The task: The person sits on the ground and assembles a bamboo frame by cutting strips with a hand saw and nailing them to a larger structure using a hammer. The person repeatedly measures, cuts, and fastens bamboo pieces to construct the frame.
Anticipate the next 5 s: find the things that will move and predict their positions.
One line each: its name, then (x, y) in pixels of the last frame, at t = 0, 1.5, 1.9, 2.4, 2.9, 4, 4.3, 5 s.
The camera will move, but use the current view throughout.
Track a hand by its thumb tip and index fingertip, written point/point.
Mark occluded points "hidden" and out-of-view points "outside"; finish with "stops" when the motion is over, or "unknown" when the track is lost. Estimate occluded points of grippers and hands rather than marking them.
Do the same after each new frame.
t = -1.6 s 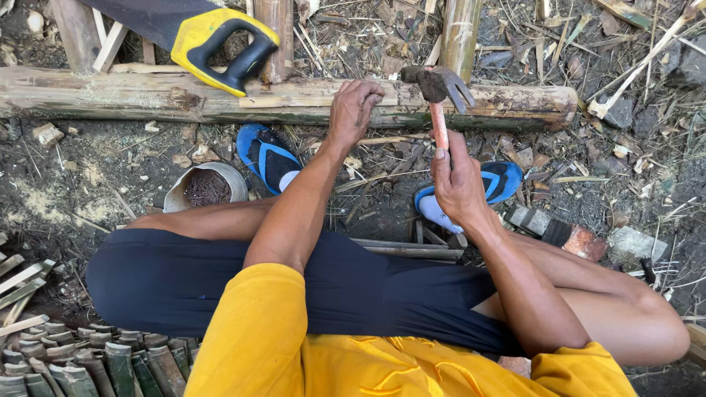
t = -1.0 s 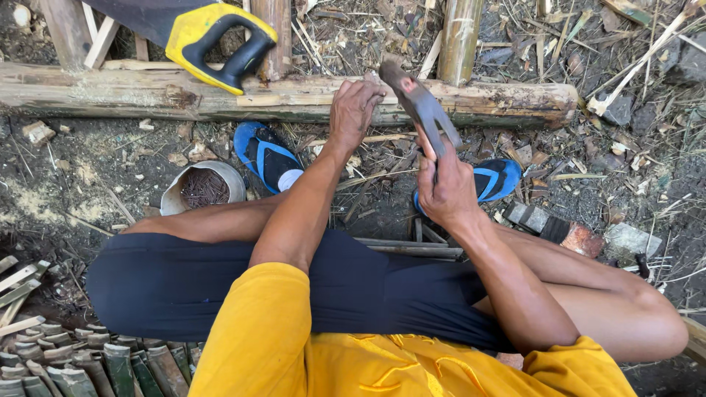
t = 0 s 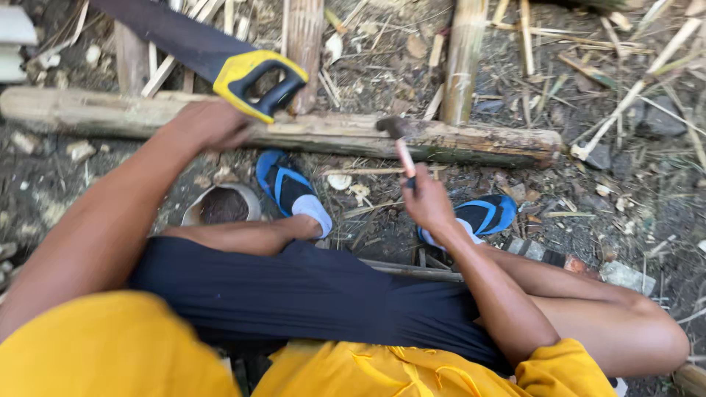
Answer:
claw hammer: (405, 158) (407, 134) (408, 132) (371, 144) (366, 152) (384, 132) (449, 125) (459, 104)
short bamboo strip: (331, 131) (331, 131) (316, 124) (313, 127) (311, 128) (314, 127) (335, 110) (350, 90)
left hand: (244, 133)/(241, 129) (140, 79)/(140, 77) (318, 112)/(319, 108) (327, 129)/(324, 123) (328, 130)/(324, 123) (323, 135)/(324, 125) (342, 122)/(342, 108) (359, 109)/(359, 111)
right hand: (404, 180)/(413, 177) (402, 157)/(407, 151) (411, 161)/(413, 159) (382, 171)/(382, 158) (370, 171)/(375, 158) (386, 157)/(396, 156) (441, 152)/(440, 159) (452, 122)/(449, 129)

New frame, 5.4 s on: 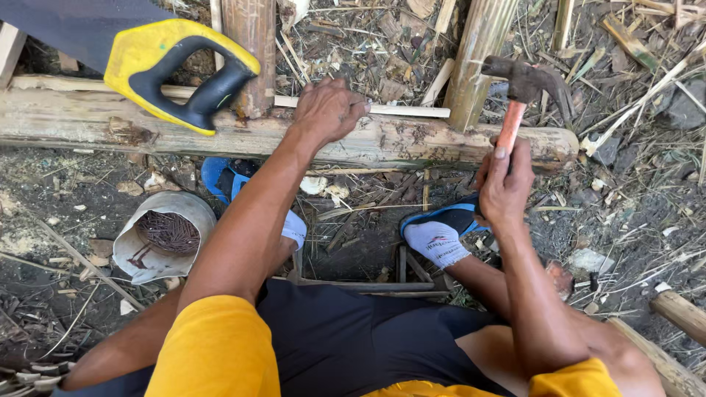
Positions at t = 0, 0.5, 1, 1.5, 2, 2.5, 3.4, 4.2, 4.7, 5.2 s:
claw hammer: (510, 128) (465, 144) (431, 103) (349, 103) (368, 63) (359, 61) outside (489, 77) (483, 143) (473, 135)
left hand: (366, 109)/(362, 109) (362, 120)/(359, 109) (371, 116)/(363, 109) (382, 164)/(363, 118) (383, 159)/(359, 88) (382, 157)/(358, 86) (381, 160)/(359, 89) (387, 166)/(383, 91) (413, 169)/(411, 95) (413, 171)/(412, 98)
right hand: (498, 146)/(493, 148) (466, 157)/(476, 152) (432, 119)/(440, 116) (357, 111)/(364, 99) (364, 65)/(366, 79) (367, 42)/(361, 46) (387, 21)/(385, 24) (484, 99)/(495, 89) (473, 156)/(483, 154) (473, 152)/(483, 154)

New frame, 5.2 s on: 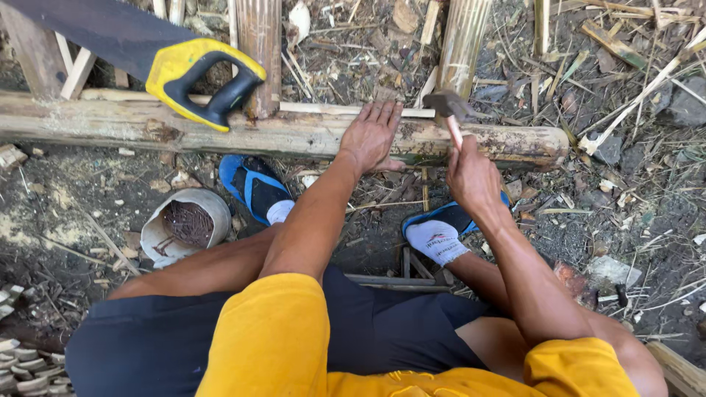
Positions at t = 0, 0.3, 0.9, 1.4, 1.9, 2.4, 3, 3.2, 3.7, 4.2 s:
claw hammer: (455, 132) (459, 131) (480, 112) outside (479, 32) outside (459, 71) (458, 70) (456, 73) (431, 93)
short bamboo strip: (357, 110) (357, 111) (354, 115) (354, 119) stops
left hand: (402, 171)/(395, 102) (402, 171)/(397, 103) (404, 173)/(391, 106) (405, 175)/(390, 109) stops
right hand: (455, 148)/(466, 150) (453, 147)/(464, 150) (476, 128)/(482, 131) outside (481, 39)/(489, 50) outside (443, 83)/(451, 81) (442, 80)/(448, 76) (443, 83)/(446, 80) (426, 102)/(429, 88)

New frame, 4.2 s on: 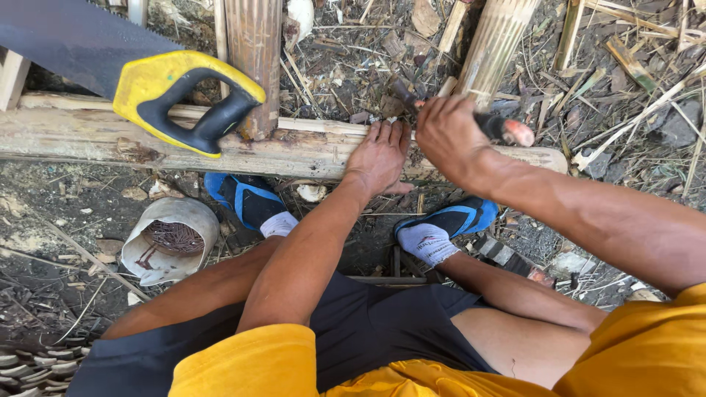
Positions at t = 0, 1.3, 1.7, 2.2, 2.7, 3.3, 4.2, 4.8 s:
claw hammer: (452, 115) (483, 95) (474, 102) (515, 68) (509, 32) (423, 89) (444, 59) (396, 82)
short bamboo strip: (361, 130) (360, 132) (360, 131) (358, 132) (360, 128) (363, 128) outside outside
left hand: (411, 193)/(402, 123) (411, 193)/(402, 124) (412, 193)/(403, 124) (411, 194)/(401, 125) (414, 187)/(417, 130) (414, 187)/(417, 129) (426, 170)/(426, 126) (79, 202)/(66, 176)
right hand: (446, 123)/(451, 108) (505, 81)/(507, 92) (497, 95)/(499, 97) (504, 90)/(505, 98) outside/(483, 3) (434, 66)/(431, 67) (431, 80)/(437, 92) (375, 139)/(384, 142)

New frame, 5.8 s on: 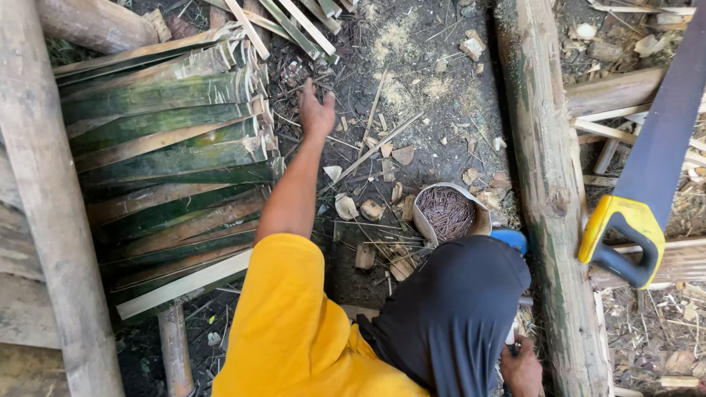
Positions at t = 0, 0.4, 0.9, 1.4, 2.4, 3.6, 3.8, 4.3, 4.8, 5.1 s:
claw hammer: (512, 334) (511, 336) (506, 345) (520, 395) stops
long bamboo strip: (306, 24) (306, 24) (275, 3) (436, 27) outside outside outside outside outside outside
left hand: (330, 97)/(306, 78) (303, 73)/(310, 79) (345, 78)/(356, 85) (479, 137)/(490, 102) outside outside outside outside outside outside
right hand: (497, 337)/(516, 332) (494, 342)/(512, 332) (514, 339)/(522, 337) (551, 368)/(548, 361) outside outside outside stops

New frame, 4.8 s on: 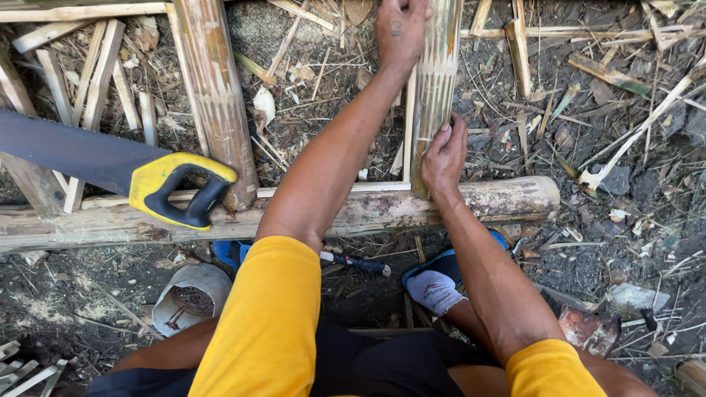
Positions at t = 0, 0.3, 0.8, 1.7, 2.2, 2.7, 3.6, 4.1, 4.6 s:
yellow-handled hand saw: (108, 162) (108, 162) (108, 162) (108, 162) (108, 162) (108, 162) (108, 162) (154, 209) (178, 276)
long bamboo strip: (414, 55) (412, 60) (414, 53) outside outside outside outside (29, 281) (88, 245)
left hand: outside/(422, 13) (415, 9)/(421, 20) (416, 10)/(417, 1) (428, 29)/(410, 10) (429, 26)/(416, 4) (427, 34)/(415, 12) (35, 241)/outside (80, 311)/(61, 306) (121, 283)/(101, 276)
right hand: (446, 126)/(446, 114) (446, 123)/(446, 110) (447, 116)/(449, 104) (449, 64)/(459, 55) (451, 61)/(463, 49) (451, 71)/(464, 58) (272, 179)/(255, 162) (218, 294)/(219, 280) (247, 342)/(253, 332)

